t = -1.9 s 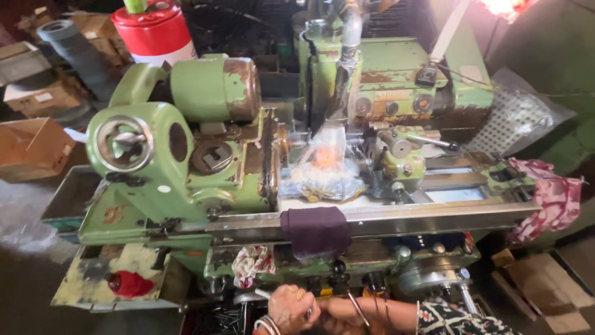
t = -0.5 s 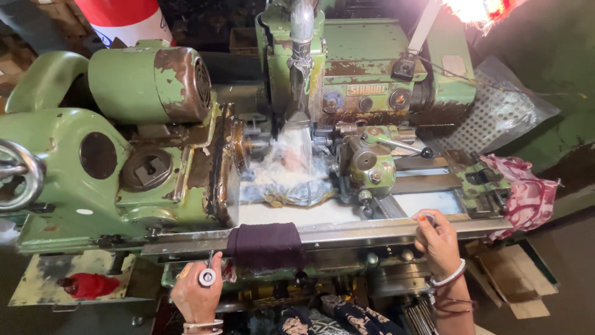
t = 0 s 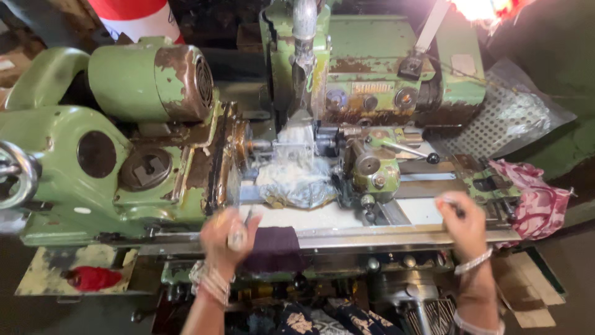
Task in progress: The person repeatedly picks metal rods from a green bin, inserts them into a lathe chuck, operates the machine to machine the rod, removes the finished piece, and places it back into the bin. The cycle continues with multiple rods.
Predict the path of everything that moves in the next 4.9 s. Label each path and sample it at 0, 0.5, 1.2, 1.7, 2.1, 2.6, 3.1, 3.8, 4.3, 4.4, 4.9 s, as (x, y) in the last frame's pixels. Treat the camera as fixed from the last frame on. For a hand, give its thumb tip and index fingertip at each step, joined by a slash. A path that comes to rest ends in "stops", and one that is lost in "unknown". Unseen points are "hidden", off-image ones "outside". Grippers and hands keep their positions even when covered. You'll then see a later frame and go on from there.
chrome tailstock lever with black knob: (409, 151) (401, 147) (405, 148) (403, 146) (403, 147) (403, 146) (395, 151) (404, 145) (397, 152) (398, 152) (409, 151)
steel rod: (245, 221) (314, 154) (308, 150) (307, 149) (307, 149) (305, 148) (299, 142) (294, 147) (297, 144) (298, 144) (304, 144)
steel rod: (292, 145) hidden hidden hidden hidden hidden hidden hidden (300, 153) stops
metal drive dog clamp: (236, 240) (292, 144) (286, 140) (284, 138) (283, 139) (283, 138) (276, 139) (276, 143) stops
left hand: (255, 208)/(244, 221) (305, 129)/(311, 133) (287, 129)/(290, 133) (286, 128)/(288, 132) (285, 128)/(286, 130) (286, 127)/(287, 130) (282, 124)/(283, 127) (275, 130)/(281, 133) (275, 128)/(283, 131) (277, 128)/(283, 132) (288, 127)/(290, 131)
right hand: (439, 201)/(439, 199) (423, 151)/(422, 148) (426, 155)/(425, 151) (425, 154)/(425, 149) (425, 153)/(424, 149) (425, 153)/(422, 150) (417, 158)/(418, 158) (426, 151)/(421, 148) (416, 162)/(419, 165) (417, 163)/(419, 164) (504, 186)/(504, 164)

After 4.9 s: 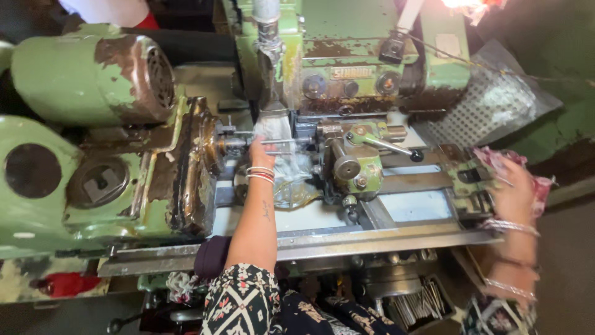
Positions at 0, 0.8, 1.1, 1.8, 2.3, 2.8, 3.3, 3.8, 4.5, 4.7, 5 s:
steel rod: (279, 154) (84, 279) (164, 326) outside outside outside hidden hidden hidden hidden hidden
metal drive dog clamp: (251, 142) (231, 147) (231, 147) hidden hidden hidden hidden hidden hidden hidden hidden
metal drive dog clamp: hidden (78, 278) (165, 319) outside (222, 298) (248, 287) (240, 292) (225, 300) (202, 312) (206, 313) (197, 313)
left hand: (262, 123)/(265, 128) (97, 275)/(95, 269) (176, 317)/(161, 313) outside outside outside outside outside (201, 316)/(201, 294) (208, 316)/(208, 296) (199, 313)/(199, 299)
right hand: (490, 186)/(490, 162) (352, 292)/(350, 281) (216, 307)/(215, 311) outside (232, 296)/(233, 297) (258, 289)/(257, 293) (249, 293)/(250, 297) (228, 308)/(227, 314) (209, 313)/(205, 323) (216, 313)/(211, 321) (217, 303)/(215, 313)

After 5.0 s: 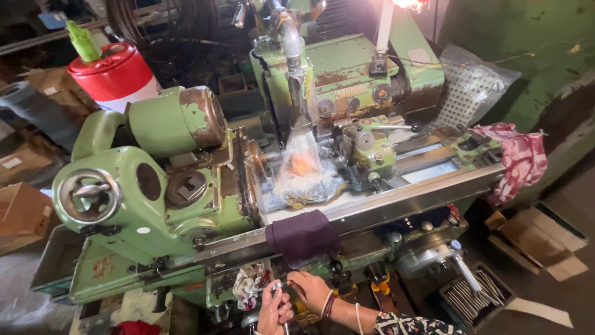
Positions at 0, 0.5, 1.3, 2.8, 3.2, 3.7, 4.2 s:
steel rod: (282, 312) hidden hidden (322, 153) stops
metal drive dog clamp: (276, 287) (277, 307) hidden (305, 143) (302, 142) stops
left hand: (278, 285)/(275, 277) (286, 298)/(276, 301) (253, 302)/(251, 317) (306, 129)/(310, 135) (300, 130)/(303, 138) stops
right hand: (292, 271)/(292, 280) (288, 300)/(304, 315) (351, 257)/(352, 265) (406, 119)/(402, 117) (412, 124)/(407, 120) stops

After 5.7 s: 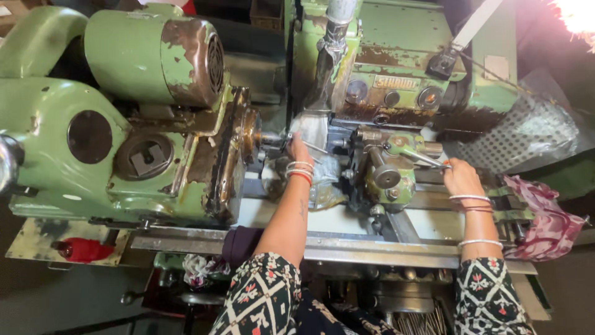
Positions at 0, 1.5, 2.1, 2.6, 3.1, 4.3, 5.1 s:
steel rod: hidden (308, 153) (275, 167) (232, 186) (178, 302) hidden outside
metal drive dog clamp: hidden hidden hidden (222, 184) (187, 291) (176, 320) (261, 287)
left hand: (294, 119)/(296, 129) (287, 123)/(292, 127) (324, 141)/(320, 144) (232, 198)/(215, 183) (191, 297)/(176, 289) (183, 319)/(170, 314) outside
right hand: (445, 166)/(445, 164) (437, 180)/(437, 175) (537, 264)/(540, 257) (431, 292)/(430, 288) (241, 285)/(242, 296) (196, 307)/(194, 310) (270, 288)/(269, 292)

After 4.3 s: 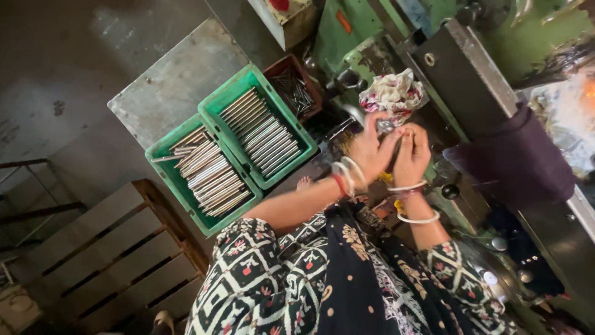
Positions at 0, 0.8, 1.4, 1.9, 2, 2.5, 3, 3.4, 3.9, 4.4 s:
steel rod: hidden hidden hidden hidden hidden hidden hidden hidden (208, 160) (343, 129)
metal drive dog clamp: (385, 127) (441, 169) (445, 169) (444, 170) (445, 167) (460, 179) (464, 188) (439, 161) (431, 169) (406, 155)
left hand: (398, 133)/(384, 117) (286, 146)/(281, 140) (297, 170)/(286, 153) (300, 173)/(287, 152) (300, 172)/(286, 153) (261, 115)/(256, 105) (249, 114)/(236, 92) (219, 157)/(215, 148) (225, 158)/(222, 154) (330, 137)/(336, 128)
right hand: (409, 134)/(404, 134) (450, 178)/(442, 178) (457, 179)/(448, 179) (457, 178)/(448, 179) (456, 176)/(446, 177) (471, 188)/(462, 189) (470, 198)/(461, 198) (447, 170)/(438, 172) (438, 176)/(429, 179) (407, 164)/(404, 168)

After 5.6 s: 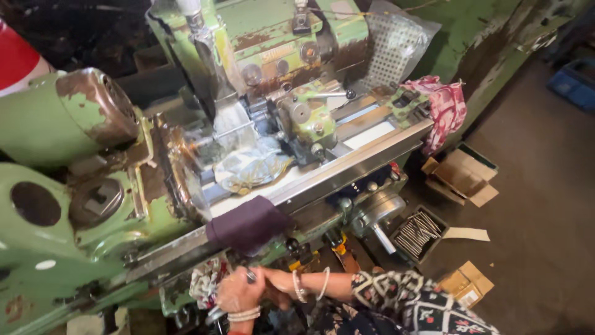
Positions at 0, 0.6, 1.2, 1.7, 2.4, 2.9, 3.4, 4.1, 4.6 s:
steel rod: (234, 129) (234, 129) (234, 129) (234, 129) (243, 131) (250, 133) (247, 133) (236, 135) (224, 136)
steel rod: hidden hidden (255, 125) (252, 122) (243, 117) stops
metal drive dog clamp: (250, 276) (239, 171) (229, 115) (225, 114) (221, 119) (220, 124) (221, 124) (216, 125) (216, 125)
left hand: (254, 267)/(247, 279) (258, 168)/(249, 179) (233, 110)/(240, 113) (226, 110)/(232, 113) (221, 113)/(225, 117) (212, 117)/(221, 118) (213, 119)/(222, 117) (255, 119)/(251, 121) (238, 139)/(219, 131)
right hand: (253, 268)/(263, 287) (306, 208)/(308, 212) (354, 68)/(350, 69) (347, 88)/(344, 84) (344, 89)/(345, 90) (345, 80)/(343, 82) (345, 98)/(346, 97) (455, 96)/(456, 93) (397, 166)/(397, 163)

